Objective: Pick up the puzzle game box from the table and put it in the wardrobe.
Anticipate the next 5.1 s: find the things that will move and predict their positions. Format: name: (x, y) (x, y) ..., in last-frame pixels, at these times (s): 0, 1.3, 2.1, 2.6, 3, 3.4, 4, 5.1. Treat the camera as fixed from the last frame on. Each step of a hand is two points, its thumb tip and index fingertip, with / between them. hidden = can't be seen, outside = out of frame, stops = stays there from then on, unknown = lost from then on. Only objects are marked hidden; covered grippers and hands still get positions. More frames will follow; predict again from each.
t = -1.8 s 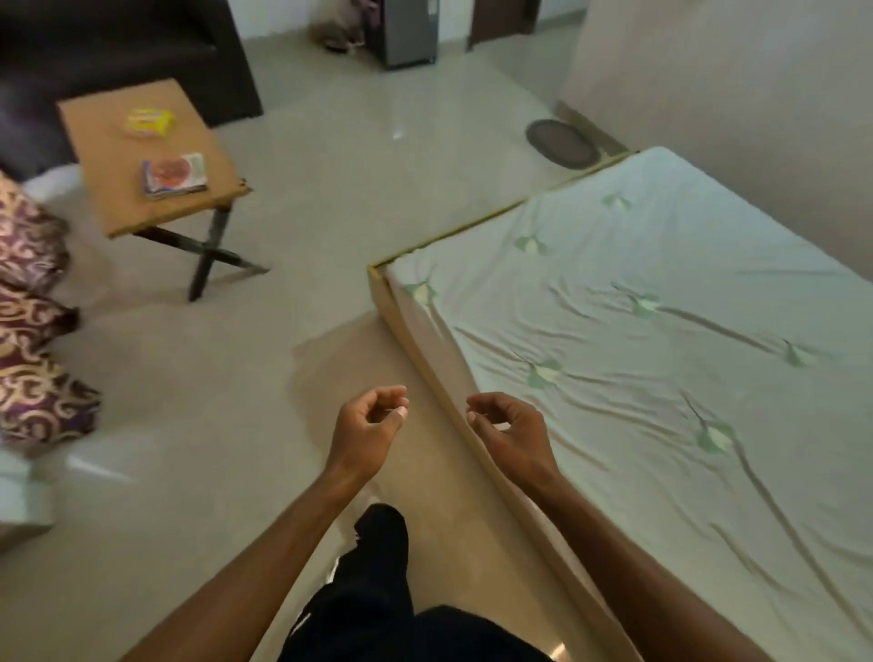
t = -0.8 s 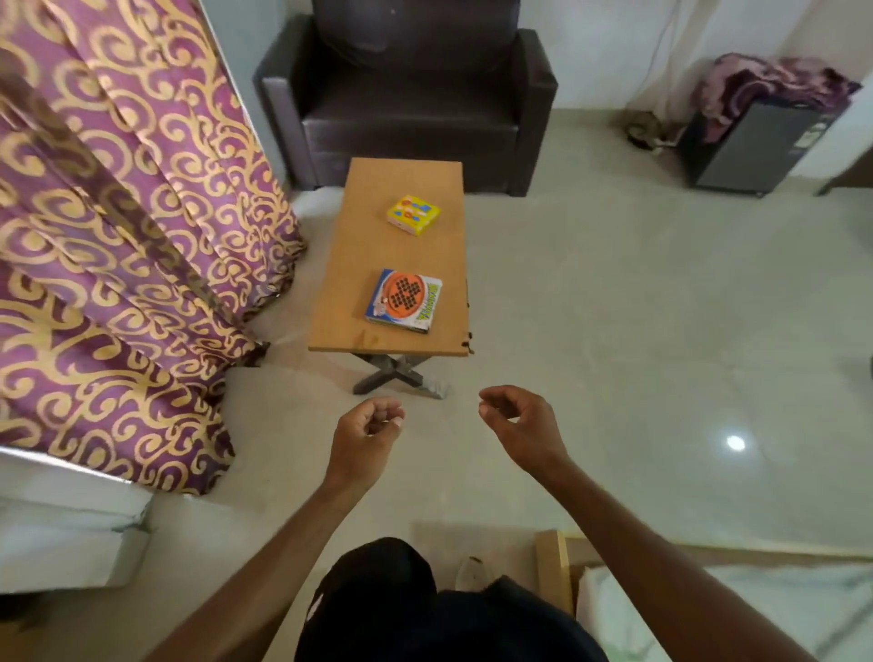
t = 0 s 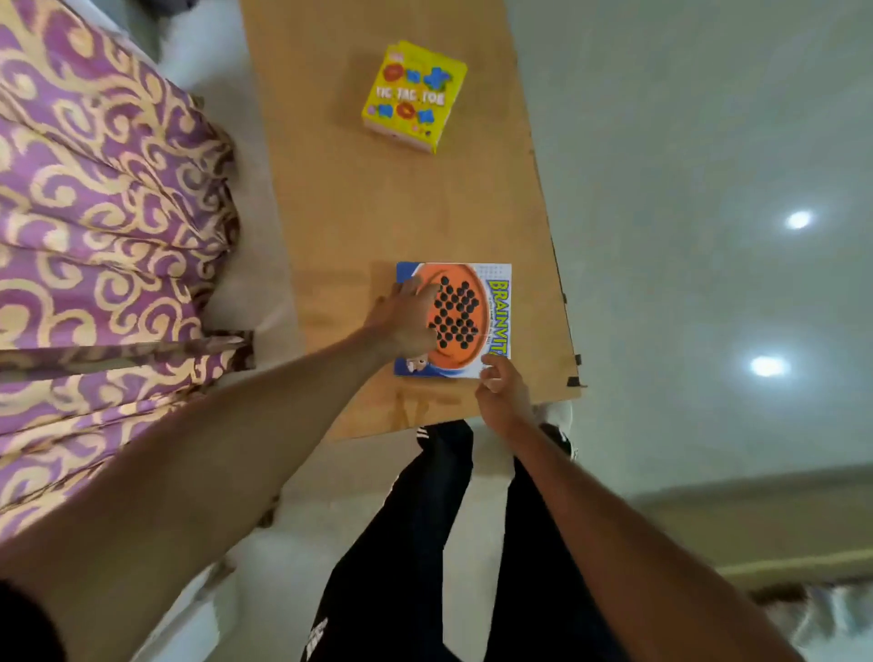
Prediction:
Brainvita puzzle game box: (454, 319) (478, 417) outside outside outside outside outside hidden
left hand: (428, 336)/(431, 282) (457, 488)/(439, 433) outside outside outside outside outside unknown
right hand: (483, 390)/(481, 361) (536, 435)/(534, 399) outside outside outside outside outside outside

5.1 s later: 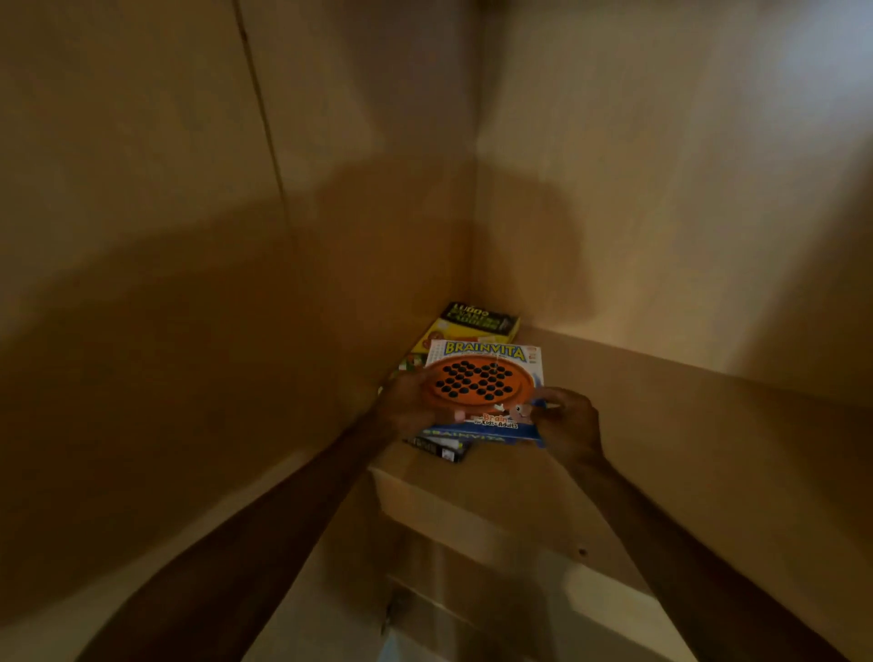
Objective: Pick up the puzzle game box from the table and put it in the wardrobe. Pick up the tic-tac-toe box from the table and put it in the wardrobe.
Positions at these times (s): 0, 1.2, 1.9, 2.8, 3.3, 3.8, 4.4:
Brainvita puzzle game box: (482, 390) (456, 360) stops
left hand: (453, 418)/(448, 381) (416, 582)/(409, 555) unknown
right hand: (533, 414)/(525, 401) (475, 531)/(460, 517) unknown

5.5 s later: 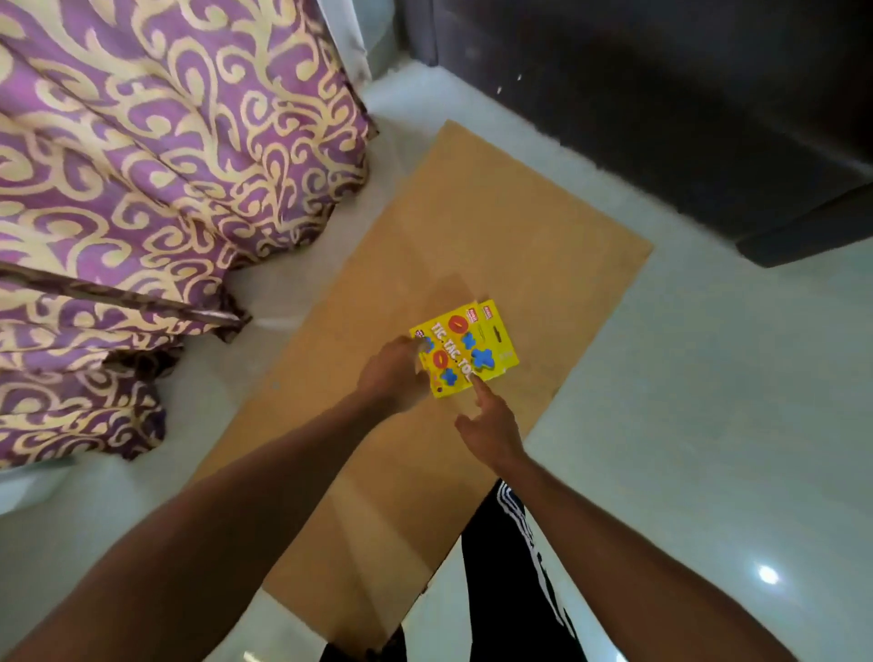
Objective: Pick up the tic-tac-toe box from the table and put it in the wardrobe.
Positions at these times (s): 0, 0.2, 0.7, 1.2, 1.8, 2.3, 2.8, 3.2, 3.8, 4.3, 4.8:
yellow tic-tac-toe box: (462, 348) (466, 347) (416, 422) outside outside outside outside outside outside outside outside
left hand: (425, 376)/(425, 345) (439, 348)/(431, 297) (378, 470)/(377, 444) outside outside outside outside outside outside outside outside
right hand: (457, 419)/(473, 374) (456, 406)/(471, 362) (446, 472)/(430, 419) outside outside outside outside outside outside outside outside

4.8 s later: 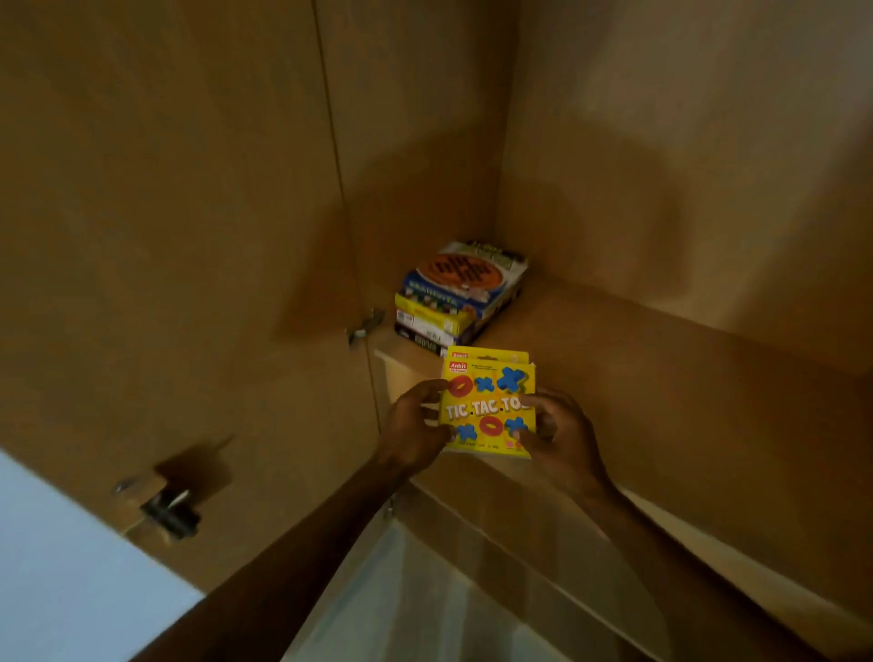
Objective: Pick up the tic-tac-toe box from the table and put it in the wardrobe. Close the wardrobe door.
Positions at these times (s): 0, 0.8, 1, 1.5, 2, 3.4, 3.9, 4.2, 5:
yellow tic-tac-toe box: (487, 403) (461, 264) (452, 260) stops
left hand: (450, 436)/(449, 389) (425, 285)/(434, 260) (414, 283)/(427, 255) (444, 324)/(450, 315) (460, 452)/(471, 436) unknown
right hand: (518, 435)/(519, 402) (475, 287)/(469, 275) (469, 284)/(461, 273) (497, 321)/(494, 307) (525, 458)/(522, 440) unknown

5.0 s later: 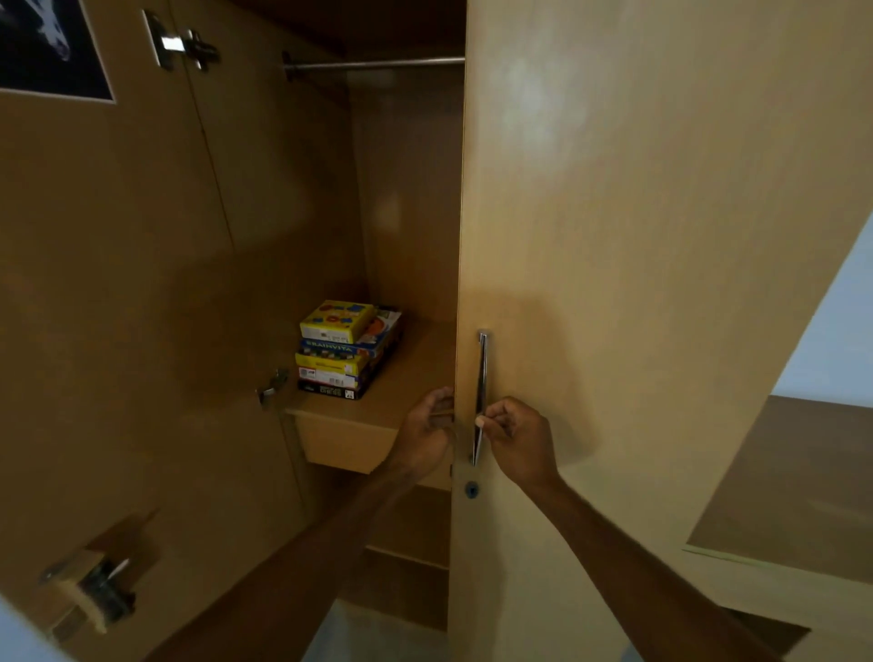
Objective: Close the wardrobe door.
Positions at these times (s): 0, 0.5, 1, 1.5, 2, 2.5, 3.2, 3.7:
right wooden wardrobe door: (628, 314) (633, 289) (608, 309) (608, 309) (608, 309) (608, 309) (608, 309) (618, 281)
left wooden wardrobe door: (116, 328) (116, 328) (116, 328) (116, 328) (171, 317) (285, 330) (349, 285) (339, 284)
left hand: (453, 435)/(455, 398) (462, 379)/(470, 357) (421, 422)/(425, 399) (129, 597)/(131, 559) outside (111, 495)/(120, 473) (383, 400)/(386, 402) (430, 354)/(431, 355)
right hand: (476, 418)/(483, 421) (477, 379)/(482, 381) (475, 406)/(472, 403) (241, 520)/(236, 513) (43, 533)/(41, 519) (125, 538)/(182, 491) (403, 407)/(447, 366) (445, 357)/(517, 308)

